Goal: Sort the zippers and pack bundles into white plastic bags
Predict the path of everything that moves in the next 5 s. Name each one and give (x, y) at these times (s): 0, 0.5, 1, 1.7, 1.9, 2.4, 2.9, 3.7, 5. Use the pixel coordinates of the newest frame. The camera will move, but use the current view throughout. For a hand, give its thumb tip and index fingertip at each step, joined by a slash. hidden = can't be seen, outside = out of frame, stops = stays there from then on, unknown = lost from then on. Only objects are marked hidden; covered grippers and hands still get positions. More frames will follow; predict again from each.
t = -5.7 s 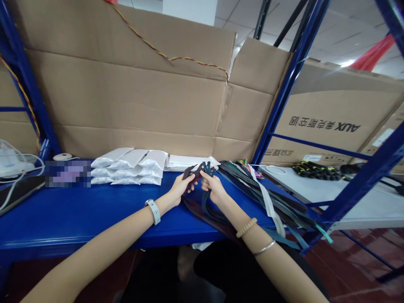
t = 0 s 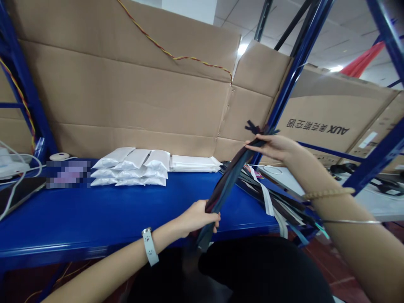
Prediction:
bundle of dark zippers: (222, 190) (262, 155) (208, 177) (213, 177) stops
teal zipper: hidden hidden hidden hidden hidden (224, 192) (184, 185) (191, 204) (212, 199)
left hand: (222, 218)/(222, 216) (220, 227)/(222, 225) (182, 213)/(185, 214) (169, 201)/(171, 203) (170, 196)/(171, 201) (169, 195)/(169, 199) (153, 192)/(157, 191) (158, 197)/(160, 200) (164, 202)/(166, 204)

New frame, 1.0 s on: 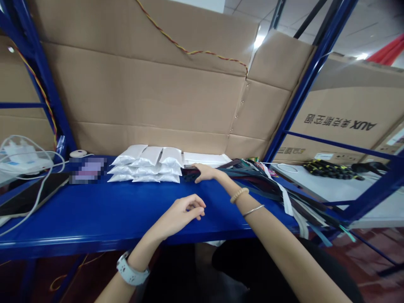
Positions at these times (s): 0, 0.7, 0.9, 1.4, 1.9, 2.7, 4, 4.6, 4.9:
bundle of dark zippers: (232, 173) (244, 174) stops
teal zipper: hidden hidden hidden (241, 189) (199, 182) (210, 202) (230, 196) (232, 193) (202, 181)
left hand: (204, 210)/(206, 210) (188, 198)/(190, 200) (189, 193)/(189, 197) (188, 192)/(188, 195) (179, 188)/(182, 188) (184, 193)/(185, 196) (185, 199)/(186, 200) (187, 197)/(182, 203) (158, 188)/(153, 193)
right hand: (196, 181)/(191, 170) (201, 177)/(199, 178) (200, 179)/(197, 180) (198, 195)/(196, 192) (208, 184)/(204, 179) (202, 176)/(198, 172) (187, 206)/(190, 215) (192, 199)/(198, 206) (212, 180)/(217, 187)

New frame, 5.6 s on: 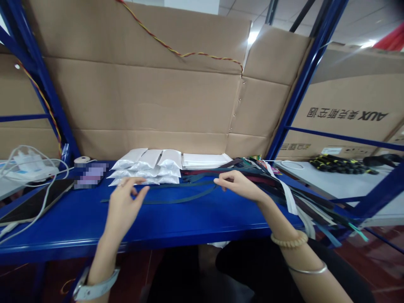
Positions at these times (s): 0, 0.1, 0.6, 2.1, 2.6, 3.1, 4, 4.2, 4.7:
teal zipper: (174, 199) (174, 207) (140, 212) (218, 191) (215, 209) stops
teal zipper: hidden hidden hidden hidden hidden (233, 184) (230, 193) stops
left hand: (147, 187)/(145, 184) (175, 193)/(175, 197) (191, 199)/(193, 207) (157, 201)/(154, 209) (165, 200)/(162, 206) (172, 197)/(170, 202) (183, 198)/(185, 199) (181, 198)/(184, 200) (182, 201)/(183, 206)
right hand: (217, 181)/(227, 190) (211, 177)/(219, 194) (192, 196)/(203, 198) (278, 169)/(282, 166) (207, 177)/(201, 174) (197, 184)/(194, 185) (190, 202)/(191, 207) (189, 199)/(190, 204) (192, 199)/(196, 203)

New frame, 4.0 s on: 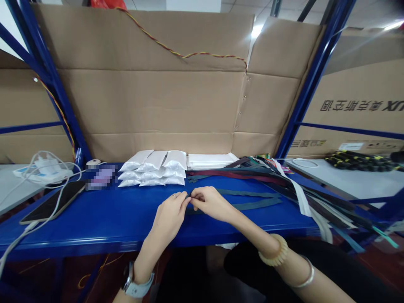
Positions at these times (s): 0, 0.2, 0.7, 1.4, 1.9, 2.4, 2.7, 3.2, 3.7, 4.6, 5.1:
teal zipper: (235, 193) (234, 193) (236, 192) (201, 176) (183, 192) (147, 198) (146, 197) (142, 197) (208, 173) (220, 213) (241, 209)
left hand: (188, 198)/(190, 200) (186, 198)/(189, 200) (187, 201)/(188, 206) (140, 185)/(141, 186) (143, 184)/(141, 181) (192, 198)/(193, 202) (191, 197)/(192, 203) (185, 197)/(185, 203) (149, 190)/(146, 195) (164, 201)/(161, 205) (165, 200)/(164, 204)
right hand: (195, 202)/(195, 208) (193, 199)/(194, 204) (197, 200)/(200, 204) (249, 164)/(255, 172) (230, 177)/(237, 186) (198, 187)/(207, 204) (194, 194)/(207, 196) (201, 188)/(210, 188) (270, 152)/(285, 146) (214, 173)/(211, 171) (211, 171)/(209, 169)

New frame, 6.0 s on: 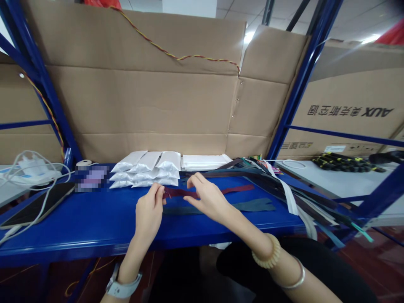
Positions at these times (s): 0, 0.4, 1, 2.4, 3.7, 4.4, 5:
maroon zipper: (196, 194) (212, 192) (215, 191) (134, 199) (123, 203) (192, 177) (207, 205)
left hand: (163, 188)/(166, 196) (174, 194)/(175, 200) (178, 198)/(181, 202) (172, 193)/(174, 196) (181, 199)/(179, 208) (133, 189)/(129, 194) (154, 206)/(150, 211)
right hand: (186, 197)/(186, 190) (181, 206)/(178, 209) (186, 203)/(189, 210) (199, 184)/(203, 198) (184, 198)/(192, 208) (251, 164)/(254, 173) (249, 175)/(251, 170)

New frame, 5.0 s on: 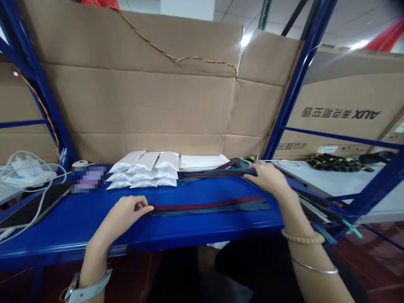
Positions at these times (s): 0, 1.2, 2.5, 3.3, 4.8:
maroon zipper: (207, 205) (197, 206) stops
dark brown zipper: hidden (225, 172) (186, 191) (171, 181) (134, 198)
left hand: (153, 206)/(149, 212) (172, 195)/(172, 188) (169, 193)/(170, 196) (113, 187)/(112, 188) (178, 204)/(178, 210)
right hand: (246, 175)/(249, 170) (202, 183)/(200, 187) (197, 191)/(202, 198) (227, 173)/(231, 181) (186, 197)/(188, 190)

